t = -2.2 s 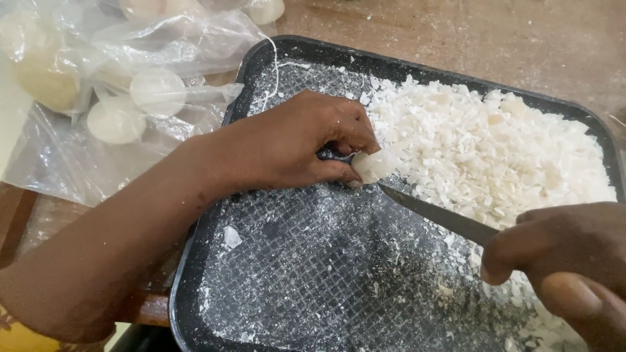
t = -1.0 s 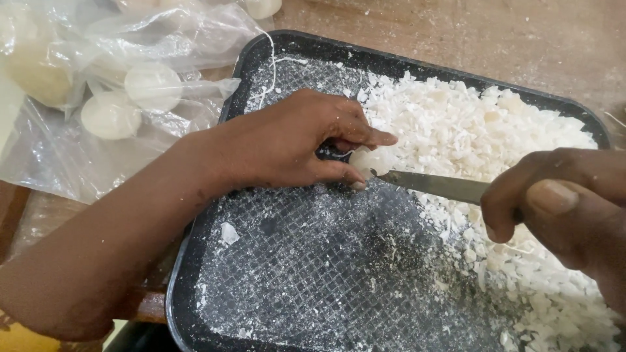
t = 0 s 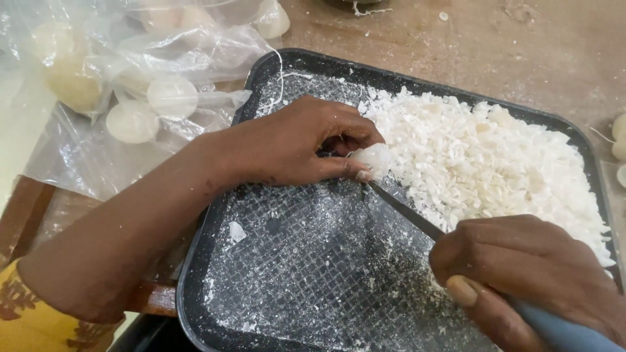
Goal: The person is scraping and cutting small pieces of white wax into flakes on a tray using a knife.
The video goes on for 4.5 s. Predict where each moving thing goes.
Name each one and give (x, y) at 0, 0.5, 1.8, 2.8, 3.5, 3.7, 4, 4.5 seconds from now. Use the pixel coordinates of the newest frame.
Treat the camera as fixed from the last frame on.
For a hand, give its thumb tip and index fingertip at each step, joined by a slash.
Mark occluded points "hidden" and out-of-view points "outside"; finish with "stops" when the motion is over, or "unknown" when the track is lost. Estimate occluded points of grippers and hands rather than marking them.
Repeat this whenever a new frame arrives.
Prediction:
knife with blue handle: (430, 230) (449, 235) (448, 200) (442, 243) (442, 226) (458, 252) (444, 238) (450, 234)
small white wax piece: (372, 161) (358, 165) (359, 167) (360, 165) (360, 163) (359, 165) (360, 167) (366, 166)
left hand: (369, 180)/(372, 156) (354, 184)/(369, 159) (353, 179)/(366, 160) (356, 174)/(370, 158) (352, 171)/(369, 156) (353, 180)/(368, 157) (354, 192)/(378, 157) (354, 183)/(375, 163)
right hand: (446, 278)/(460, 300) (492, 278)/(496, 308) (500, 215)/(485, 249) (461, 307)/(469, 306) (468, 268)/(470, 291) (474, 315)/(509, 324) (460, 297)/(474, 308) (468, 286)/(476, 299)

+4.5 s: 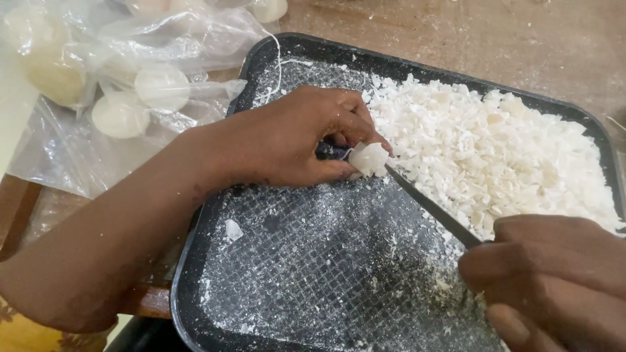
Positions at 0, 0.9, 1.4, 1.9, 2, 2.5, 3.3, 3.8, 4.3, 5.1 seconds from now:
knife with blue handle: (458, 231) (420, 215) (430, 225) (452, 208) (458, 212) (419, 227) (426, 229) (435, 222) (436, 226) (431, 230)
small white wax piece: (369, 159) (366, 163) (368, 164) (368, 166) (364, 168) (362, 171) (373, 174) (383, 170) (387, 182) (379, 182)
left hand: (357, 177)/(379, 156) (363, 183)/(387, 155) (365, 186)/(388, 155) (366, 192)/(394, 142) (363, 196)/(389, 141) (360, 202)/(380, 152) (375, 200)/(386, 162) (384, 198)/(391, 158) (382, 202)/(388, 173) (383, 200)/(404, 175)
right hand: (477, 286)/(485, 299) (414, 295)/(422, 275) (454, 332)/(415, 277) (466, 249)/(442, 187) (462, 251)/(441, 188) (444, 272)/(401, 211) (459, 269)/(407, 209) (466, 267)/(420, 203) (475, 272)/(423, 210) (457, 276)/(414, 214)

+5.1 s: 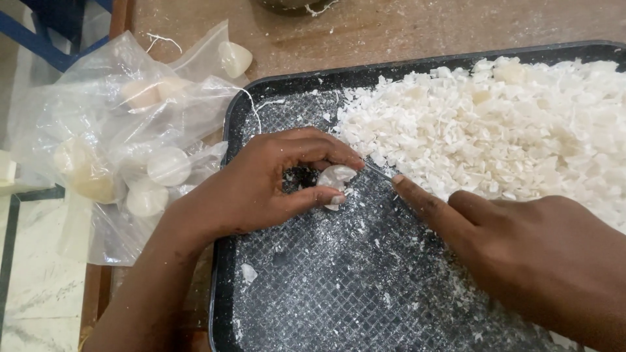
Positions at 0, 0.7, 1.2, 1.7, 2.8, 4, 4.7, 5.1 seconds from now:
knife with blue handle: (428, 207) (429, 218) (426, 228) (428, 201) (430, 242) (428, 206) (441, 228) (445, 231)
small white wax piece: (335, 181) (350, 179) (346, 191) (345, 205) (352, 212) (356, 200) (365, 202) (371, 206)
left hand: (342, 198)/(361, 167) (343, 214)/(353, 155) (353, 221)/(354, 170) (350, 233)/(359, 182) (350, 232)/(346, 199) (354, 236)/(363, 187) (360, 223)/(361, 191) (363, 224)/(363, 200)
right hand: (467, 252)/(407, 194) (476, 250)/(403, 201) (463, 284)/(409, 216) (470, 241)/(407, 185) (457, 289)/(403, 222) (461, 249)/(404, 190) (466, 312)/(424, 219) (470, 263)/(418, 222)

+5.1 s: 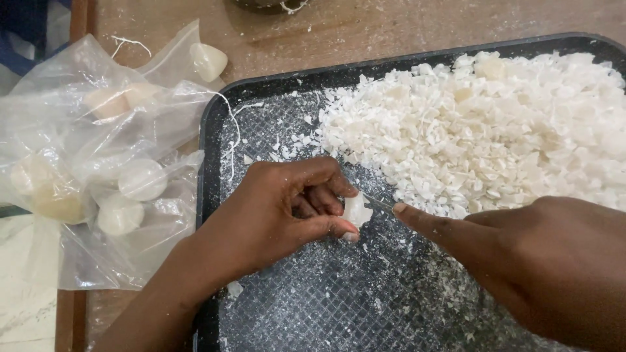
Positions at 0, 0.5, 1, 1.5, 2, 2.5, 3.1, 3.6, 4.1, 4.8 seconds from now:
knife with blue handle: (434, 227) (428, 228) (419, 226) (403, 225) (411, 219) (414, 211) (418, 212) (419, 208) (419, 207) (424, 217)
small white wax piece: (356, 210) (358, 210) (355, 209) (353, 202) (353, 203) (361, 204) (351, 213) (366, 215) (354, 202) (377, 217)
left hand: (349, 230)/(348, 203) (353, 230)/(350, 204) (353, 232)/(347, 205) (355, 226)/(345, 195) (351, 226)/(351, 193) (350, 225)/(356, 187) (327, 205)/(354, 192) (365, 249)/(362, 189) (332, 218)/(372, 188) (362, 235)/(370, 200)
right hand: (460, 260)/(406, 218) (463, 258)/(400, 218) (479, 257)/(397, 216) (468, 240)/(392, 208) (465, 248)/(394, 202) (442, 245)/(395, 198) (436, 245)/(392, 193) (438, 246)/(390, 183) (440, 237)/(390, 175) (428, 240)/(379, 181)

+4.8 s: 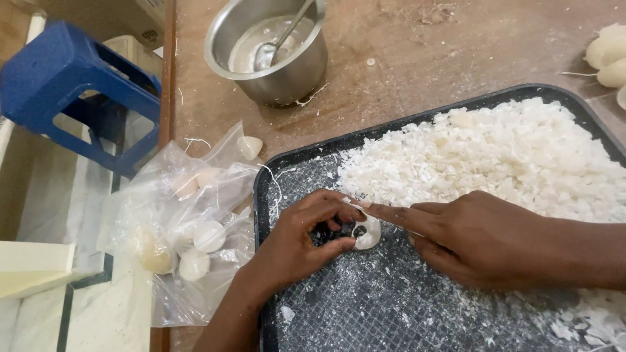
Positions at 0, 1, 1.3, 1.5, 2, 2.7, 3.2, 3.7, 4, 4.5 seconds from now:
knife with blue handle: (411, 232) (407, 228) (409, 230) (410, 230) (409, 227) (410, 220) (406, 222) (400, 225) (402, 220) (404, 210)
small white wax piece: (369, 233) (374, 233) (366, 235) (364, 234) (365, 227) (355, 211) (341, 205) (333, 208) (340, 202) (341, 193)
left hand: (359, 248)/(361, 220) (362, 233)/(365, 215) (355, 227)/(362, 216) (359, 230)/(361, 213) (370, 247)/(364, 213) (353, 221)/(356, 200) (349, 218)/(348, 188) (347, 211)/(346, 198) (345, 208)/(342, 194) (348, 208)/(347, 183)
right hand: (415, 249)/(372, 208) (410, 248)/(369, 204) (410, 250)/(367, 204) (409, 252)/(364, 200) (410, 249)/(366, 200) (416, 239)/(372, 187) (410, 242)/(369, 195) (406, 240)/(374, 208) (422, 230)/(385, 205) (415, 230)/(381, 190)

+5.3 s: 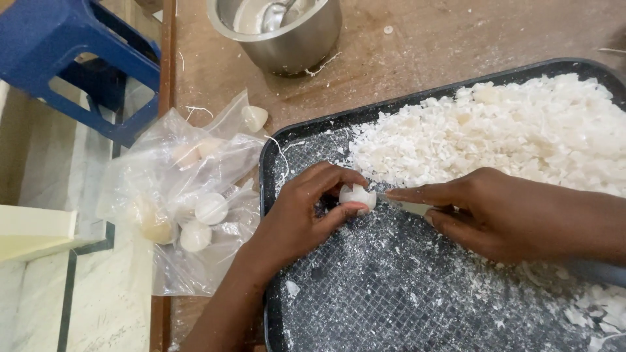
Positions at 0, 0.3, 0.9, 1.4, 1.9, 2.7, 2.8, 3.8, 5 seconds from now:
knife with blue handle: (423, 208) (423, 210) (420, 215) (419, 213) (414, 218) (407, 216) (407, 216) (434, 209) (425, 217)
small white wax piece: (358, 198) (360, 196) (360, 201) (362, 196) (361, 201) (374, 208) (373, 209) (381, 199) (386, 207)
left hand: (365, 213)/(365, 186) (357, 206)/(363, 180) (364, 221)/(366, 187) (367, 215)/(367, 184) (363, 213)/(361, 192) (375, 225)/(385, 189) (372, 222)/(386, 190) (381, 215)/(382, 186) (386, 223)/(386, 197)
right hand: (431, 231)/(390, 199) (432, 234)/(393, 204) (425, 237)/(387, 210) (435, 232)/(398, 210) (430, 237)/(391, 217) (414, 224)/(385, 205) (416, 224)/(385, 204) (437, 230)/(403, 203) (468, 237)/(416, 210)

